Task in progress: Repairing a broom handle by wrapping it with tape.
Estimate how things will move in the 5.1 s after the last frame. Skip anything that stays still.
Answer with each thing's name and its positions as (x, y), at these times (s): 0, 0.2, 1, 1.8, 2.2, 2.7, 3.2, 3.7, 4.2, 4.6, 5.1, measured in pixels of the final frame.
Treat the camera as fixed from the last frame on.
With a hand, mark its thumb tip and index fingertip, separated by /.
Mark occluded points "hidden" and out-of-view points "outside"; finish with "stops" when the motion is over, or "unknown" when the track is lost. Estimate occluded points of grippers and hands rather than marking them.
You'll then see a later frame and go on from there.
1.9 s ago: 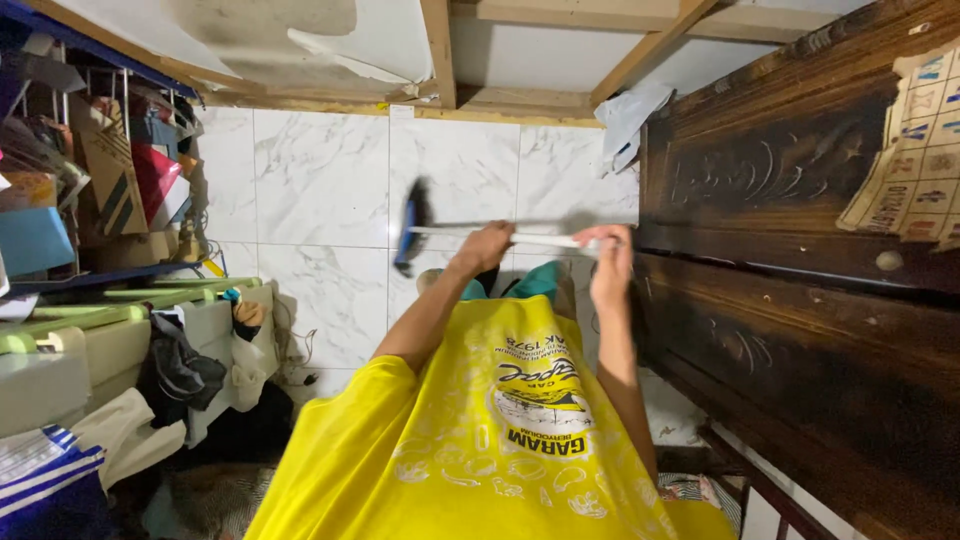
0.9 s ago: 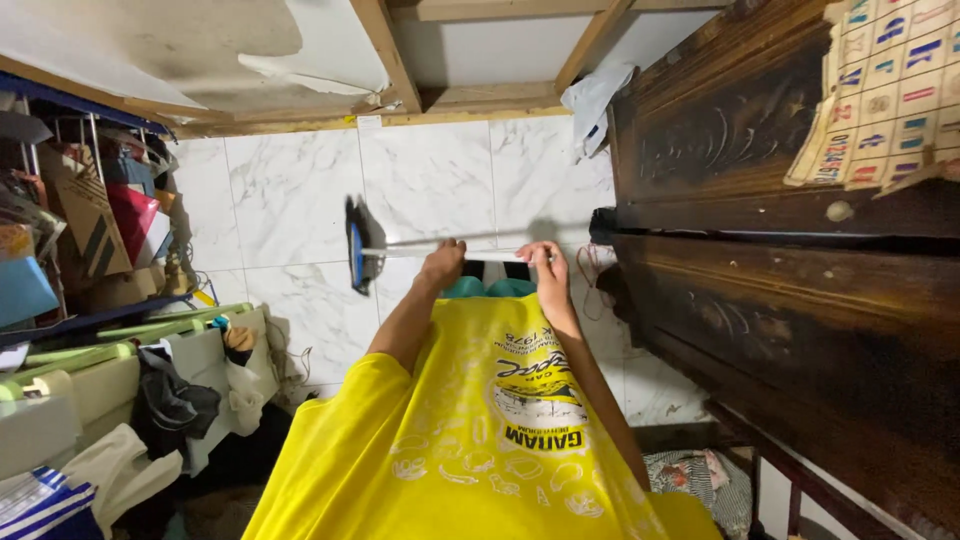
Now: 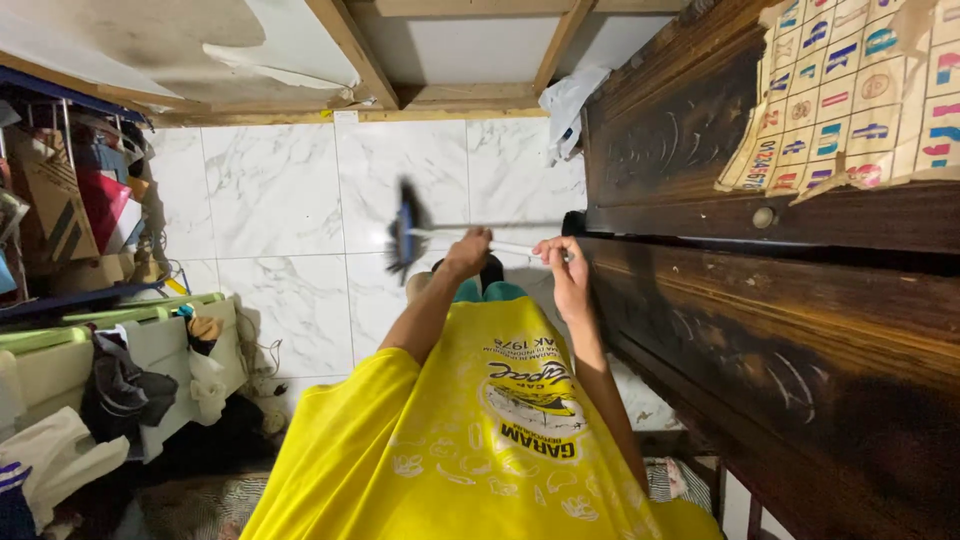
broom with white handle and blue head: (450, 237) (468, 224) (459, 235) (427, 237) (374, 264) (375, 251) (338, 290) (310, 315) (342, 273) (323, 289) (345, 259)
left hand: (487, 249)/(485, 236) (511, 240)/(510, 226) (500, 244)/(509, 228) (476, 240)/(479, 233) (430, 266)/(428, 249) (434, 250)/(432, 239) (405, 277)/(403, 262) (395, 280)/(378, 277) (423, 257)/(413, 251) (404, 275)/(390, 268) (420, 262)/(411, 253)
right hand: (551, 247)/(548, 254) (570, 246)/(572, 250) (594, 236)/(576, 238) (555, 226)/(545, 231) (512, 239)/(506, 242) (470, 247)/(465, 243) (434, 257)/(435, 254) (424, 255)/(424, 253) (448, 248)/(444, 251) (452, 251)/(451, 258) (469, 253)/(467, 261)

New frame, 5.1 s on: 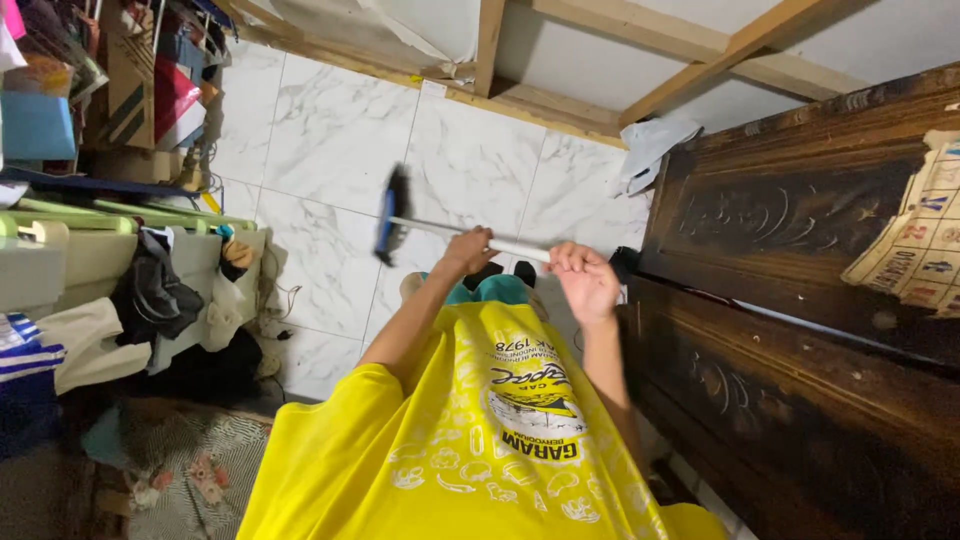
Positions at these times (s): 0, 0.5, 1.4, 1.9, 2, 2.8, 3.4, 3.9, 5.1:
broom with white handle and blue head: (442, 229) (496, 225) (520, 229) (503, 235) (526, 234) (534, 239) (540, 239) (523, 236) (574, 252)
left hand: (498, 253)/(490, 241) (538, 251)/(535, 240) (561, 263)/(557, 255) (532, 265)/(534, 258) (557, 265)/(556, 257) (573, 266)/(562, 255) (569, 268)/(560, 263) (552, 272)/(551, 267) (612, 292)/(601, 283)
right hand: (590, 265)/(582, 271) (625, 269)/(613, 283) (688, 287)/(649, 299) (651, 278)/(628, 299) (667, 286)/(643, 298) (697, 268)/(667, 290) (684, 266)/(648, 293) (698, 293)/(665, 314) (735, 308)/(703, 330)

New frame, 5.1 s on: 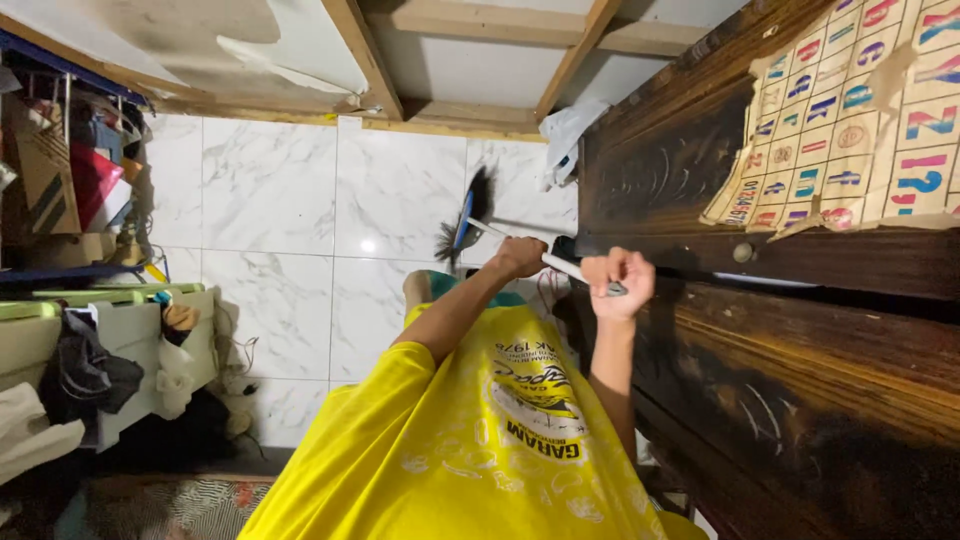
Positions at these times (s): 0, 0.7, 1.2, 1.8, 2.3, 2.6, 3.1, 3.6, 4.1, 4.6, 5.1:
broom with white handle and blue head: (497, 234) (452, 257) (375, 316) (326, 382) (308, 391) (295, 412) (287, 394) (315, 470) (286, 436) (317, 443) (313, 467)
left hand: (550, 264)/(539, 259) (507, 268)/(501, 266) (443, 303)/(437, 300) (401, 347)/(394, 346) (387, 355)/(383, 349) (370, 364)/(366, 362) (361, 347)/(362, 352) (384, 413)/(380, 412) (356, 379)/(357, 379) (383, 385)/(383, 385) (377, 406)/(375, 408)
right hand: (641, 251)/(619, 279) (582, 239)/(578, 273) (493, 262)/(500, 290) (403, 321)/(421, 343) (319, 384)/(352, 388) (298, 350)/(328, 364) (248, 396)/(291, 391) (278, 404)/(313, 411) (224, 385)/(266, 399) (251, 386)/(291, 403) (269, 372)/(304, 400)

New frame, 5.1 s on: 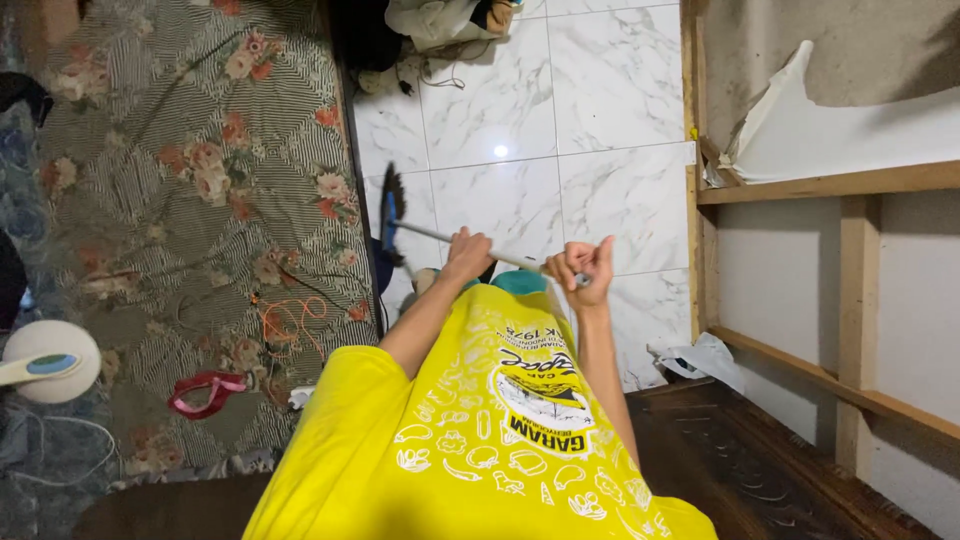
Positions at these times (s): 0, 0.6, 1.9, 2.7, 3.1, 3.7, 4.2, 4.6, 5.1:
broom with white handle and blue head: (439, 235) (462, 212) (539, 188) (516, 189) (449, 187) (459, 167) (493, 167) (502, 153) (648, 161)
left hand: (492, 258)/(486, 253) (511, 237)/(508, 232) (560, 215)/(570, 201) (538, 211)/(548, 201) (484, 207)/(494, 191) (501, 191)/(509, 183) (521, 196)/(532, 181) (526, 190)/(541, 179) (633, 195)/(651, 190)
right hand: (620, 237)/(585, 272) (675, 240)/(621, 269) (678, 231)/(638, 260) (640, 230)/(621, 257) (634, 212)/(590, 241) (645, 224)/(596, 247) (626, 231)/(597, 253) (668, 248)/(630, 268) (800, 295)/(749, 301)

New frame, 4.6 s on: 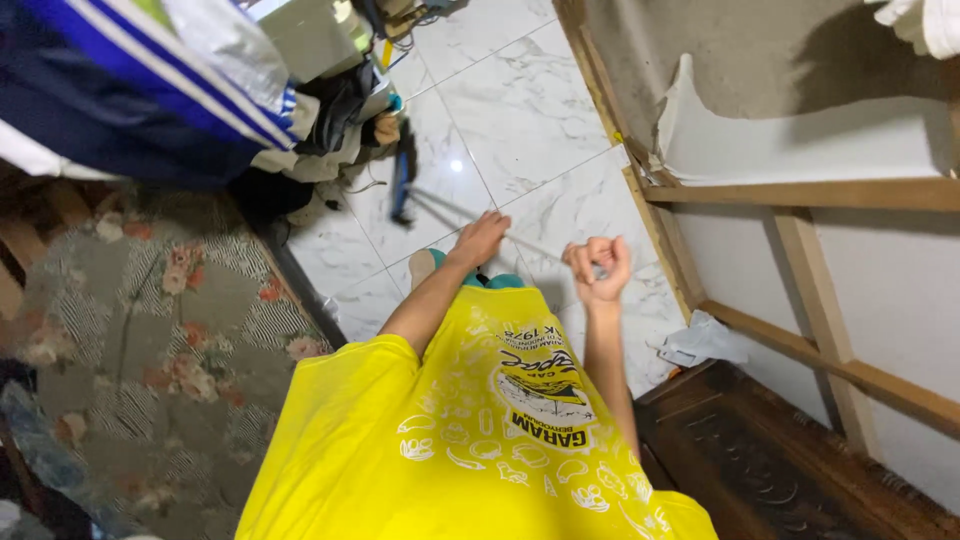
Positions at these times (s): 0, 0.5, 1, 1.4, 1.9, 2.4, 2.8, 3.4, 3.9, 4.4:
broom with white handle and blue head: (458, 212) (586, 170) (621, 150) (648, 119) (637, 95) (562, 39) (638, 31) (669, 20) outside outside
left hand: (499, 236)/(509, 222) (596, 205)/(609, 194) (617, 190)/(635, 179) (644, 161)/(659, 156) (625, 140)/(643, 132) (559, 109)/(580, 92) (623, 91)/(644, 84) (640, 84)/(667, 78) (613, 45)/(632, 40) (643, 30)/(657, 35)
right hand: (626, 236)/(603, 267) (773, 231)/(731, 256) (780, 209)/(749, 235) (840, 204)/(794, 222) (814, 138)/(776, 166) (725, 87)/(701, 125) (818, 69)/(778, 110) (822, 68)/(787, 105) (783, 53)/(750, 81) (843, 18)/(799, 45)

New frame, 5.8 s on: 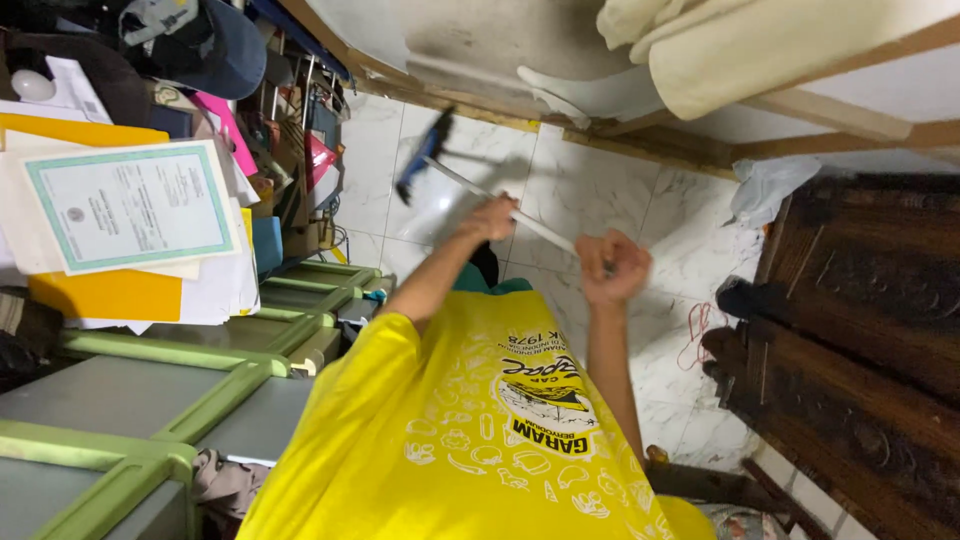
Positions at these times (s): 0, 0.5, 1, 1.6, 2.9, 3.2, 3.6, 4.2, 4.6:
broom with white handle and blue head: (475, 191) (531, 210) (454, 197) (444, 207) (481, 228) (440, 214) (549, 257) (641, 309) (660, 316)
left hand: (512, 223)/(515, 212) (544, 246)/(547, 236) (480, 229)/(479, 220) (476, 237)/(478, 228) (516, 260)/(519, 249) (475, 235)/(479, 229) (571, 283)/(570, 271) (649, 320)/(649, 316) (662, 339)/(658, 330)
right hand: (642, 248)/(613, 267) (650, 287)/(623, 306) (604, 272)/(577, 296) (601, 273)/(576, 293) (647, 311)/(612, 324) (603, 276)/(582, 300) (733, 370)/(686, 370) (796, 389)/(750, 393) (818, 417)/(778, 423)

